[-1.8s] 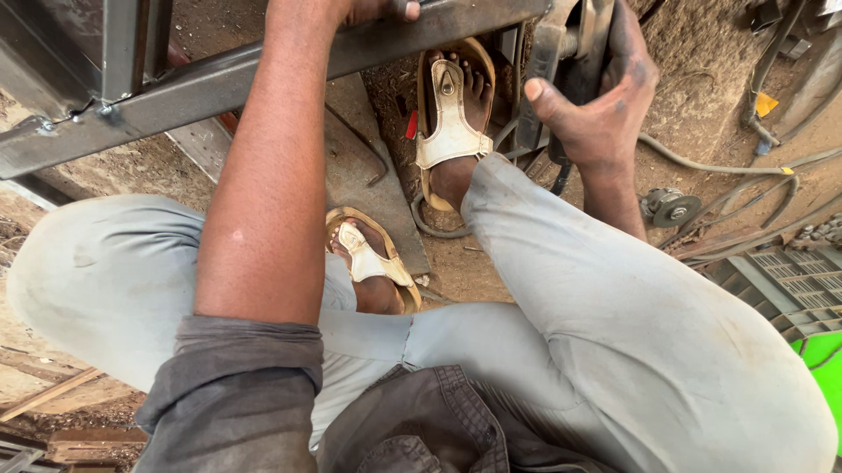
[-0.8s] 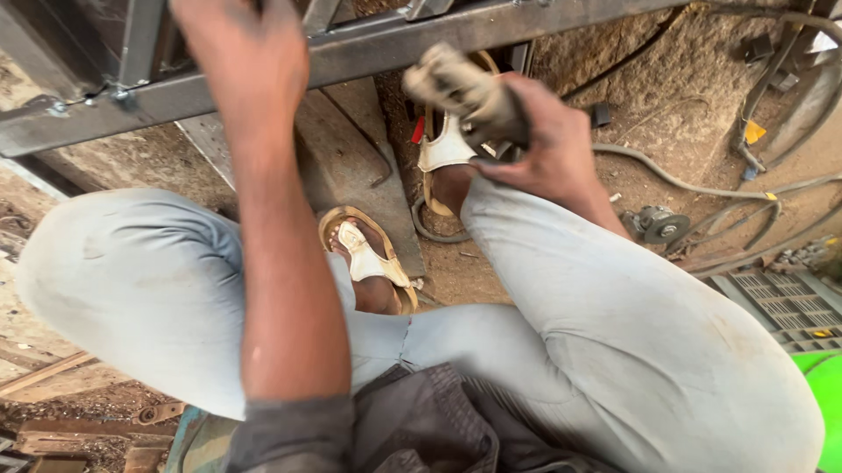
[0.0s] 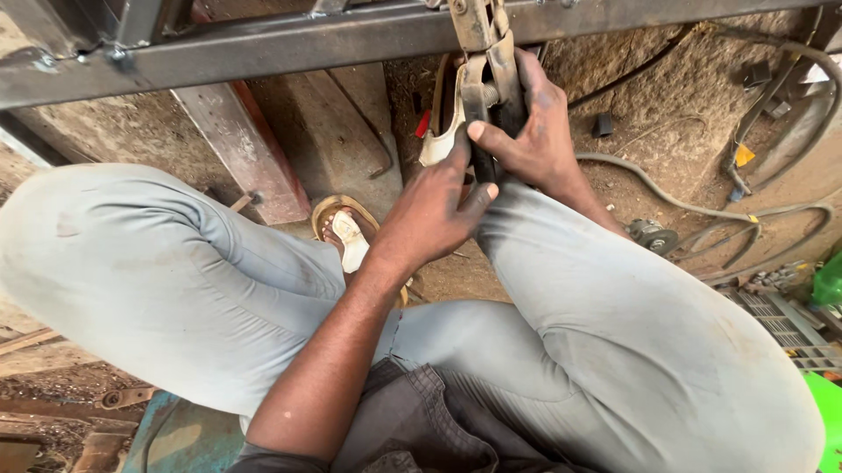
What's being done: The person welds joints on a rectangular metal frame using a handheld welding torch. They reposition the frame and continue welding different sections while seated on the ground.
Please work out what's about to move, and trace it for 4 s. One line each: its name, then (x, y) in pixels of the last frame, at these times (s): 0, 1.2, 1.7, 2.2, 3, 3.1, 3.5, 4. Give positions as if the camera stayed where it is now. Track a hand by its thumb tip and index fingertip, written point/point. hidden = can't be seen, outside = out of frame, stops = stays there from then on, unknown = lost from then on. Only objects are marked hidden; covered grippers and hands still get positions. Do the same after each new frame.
welding electrode holder with black handle: (489, 81) (492, 82) (521, 71) (527, 82) (536, 68) (535, 71) (643, 163) (572, 174)
left hand: (488, 189)/(458, 121) (487, 182)/(456, 109) (496, 199)/(464, 106) (514, 200)/(485, 111) (524, 202)/(492, 134) (526, 206)/(500, 145) (539, 293)/(523, 223) (474, 275)/(458, 236)
right hand: (471, 127)/(499, 53) (462, 115)/(493, 47) (481, 112)/(517, 47) (494, 111)/(525, 48) (498, 108)/(544, 38) (499, 113)/(544, 47) (672, 145)/(633, 119) (561, 181)/(567, 140)

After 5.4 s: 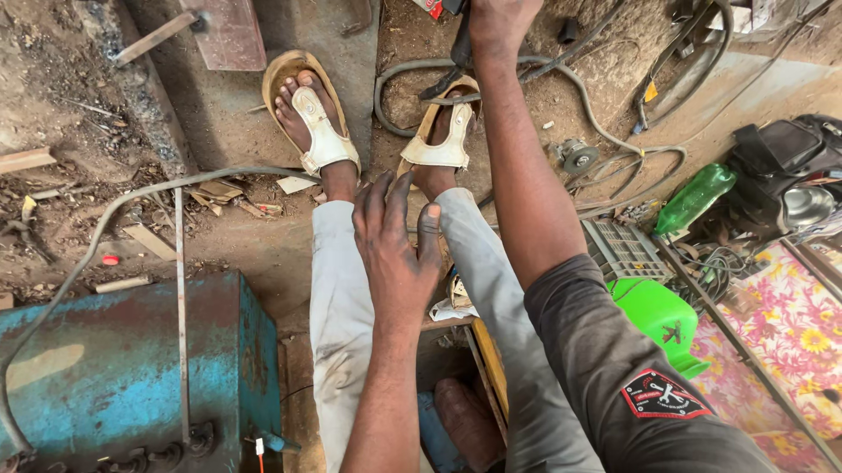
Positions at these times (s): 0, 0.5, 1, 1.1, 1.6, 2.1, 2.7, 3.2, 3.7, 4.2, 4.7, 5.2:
welding electrode holder with black handle: hidden (459, 30) (467, 31) (511, 14) (482, 18) (508, 13) (497, 5) outside (546, 38) (560, 148) (834, 95) outside
left hand: (435, 206)/(406, 175) (434, 208)/(403, 176) (435, 209)/(406, 175) (435, 207)/(406, 176) (439, 206)/(409, 173) (438, 205)/(407, 170) (438, 204)/(406, 171) (442, 207)/(413, 173) (458, 200)/(440, 164) (418, 202)/(402, 179) (465, 155)/(447, 125) outside

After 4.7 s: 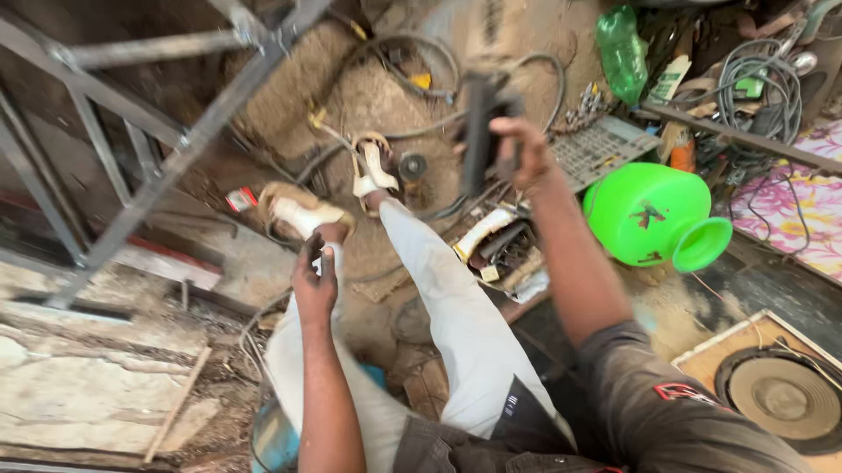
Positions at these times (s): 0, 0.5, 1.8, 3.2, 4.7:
welding electrode holder with black handle: (487, 99) outside outside outside (472, 103)
thin welding rod: hidden outside hidden hidden (403, 152)
left hand: (331, 252)/(319, 239) (312, 120)/(295, 107) outside (370, 65)/(375, 59) (445, 196)/(431, 199)
right hand: (504, 123)/(470, 117) outside (557, 11)/(531, 19) (453, 17)/outside (491, 133)/(481, 95)

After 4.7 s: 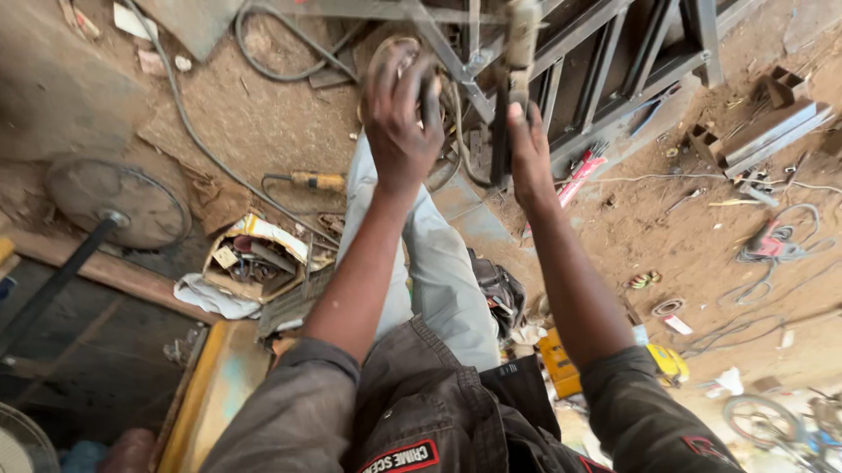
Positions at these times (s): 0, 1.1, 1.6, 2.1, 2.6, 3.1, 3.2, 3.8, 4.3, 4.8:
welding electrode holder with black handle: (516, 85) (442, 101) (487, 157) (449, 135) (410, 118) (406, 116) (409, 118) (413, 110) (420, 105) (408, 101)
thin welding rod: (441, 17) hidden (505, 78) (446, 67) (391, 48) (390, 47) (393, 49) (398, 47) (391, 33) (383, 19)
left hand: (437, 81)/(433, 61) (392, 119)/(385, 103) unknown
right hand: (499, 115)/(513, 96) (407, 112)/(440, 91) (447, 165)/(495, 156) (418, 150)/(457, 127) (380, 128)/(407, 107) (380, 126)/(407, 112) (380, 126)/(408, 112) (383, 124)/(410, 105) (392, 120)/(416, 108) (379, 118)/(407, 95)

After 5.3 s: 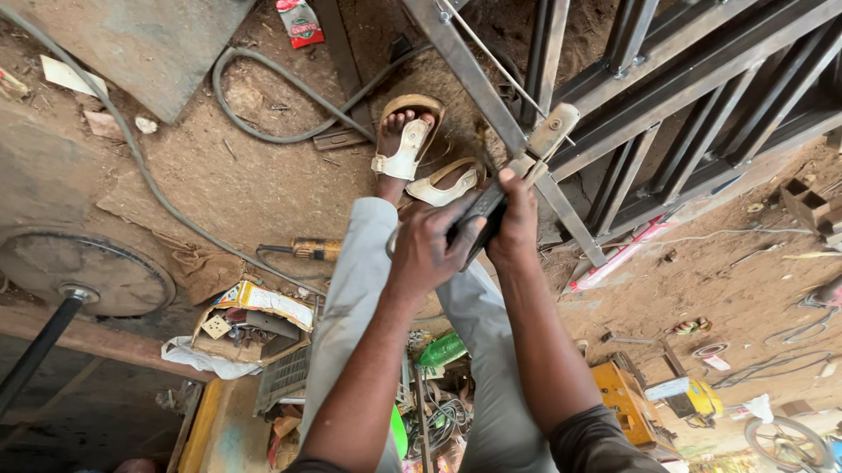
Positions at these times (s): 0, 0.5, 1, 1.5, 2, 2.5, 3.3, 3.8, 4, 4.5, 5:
welding electrode holder with black handle: (513, 177) (501, 171) (505, 172) (514, 179) (468, 179) (454, 172) (513, 200) (519, 193) (540, 189) (500, 196) (506, 186)
thin welding rod: (491, 55) (474, 56) (486, 57) (397, 116) (318, 168) (294, 165) (508, 92) (515, 85) (545, 87) (491, 96) (497, 75)
left hand: (481, 218)/(475, 195) (459, 228)/(452, 231) (461, 227)/(453, 227) (411, 184)/(406, 165) (374, 150)/(370, 143) (349, 151)/(352, 135) (458, 235)/(468, 212) (464, 231)/(468, 212) (473, 239)/(476, 215) (453, 241)/(458, 224) (457, 234)/(454, 218)
right hand: (507, 175)/(506, 172) (457, 197)/(496, 158) (460, 196)/(500, 160) (476, 215)/(523, 152) (458, 226)/(472, 166) (448, 208)/(458, 170) (469, 217)/(518, 177) (475, 211)/(521, 178) (492, 204)/(528, 179) (459, 211)/(505, 181) (462, 205)/(507, 174)

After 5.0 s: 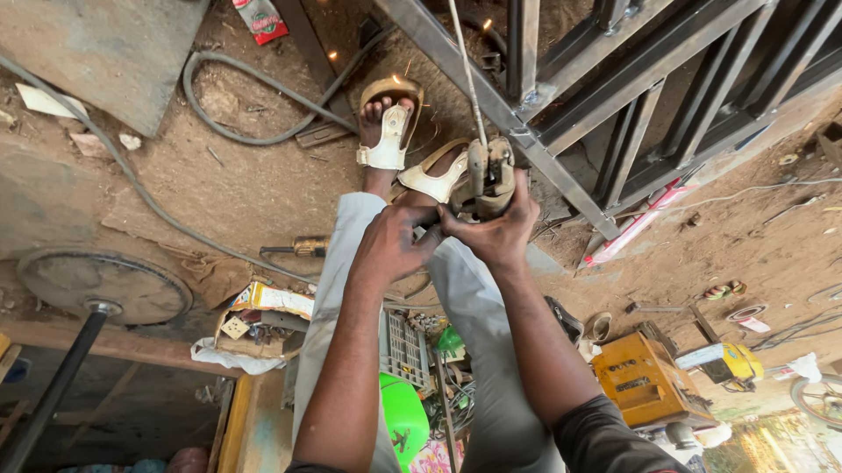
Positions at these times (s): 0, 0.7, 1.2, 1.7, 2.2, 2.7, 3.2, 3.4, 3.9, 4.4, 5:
welding electrode holder with black handle: (488, 181) (491, 187) (516, 187) (497, 191) (488, 188) (491, 184) (491, 185) (492, 184) (491, 184) (491, 182) (474, 190)
thin welding rod: (466, 66) (463, 35) (483, 32) (463, 53) (462, 61) (463, 62) (464, 63) (468, 65) (467, 68) (467, 66) (432, 67)
right hand: (441, 205)/(486, 170) (449, 212)/(491, 175) (465, 209)/(505, 181) (455, 218)/(496, 178) (442, 209)/(485, 179) (443, 209)/(486, 174) (444, 210)/(487, 184) (445, 211)/(489, 182) (447, 209)/(491, 175) (444, 206)/(490, 174) (436, 213)/(475, 174)

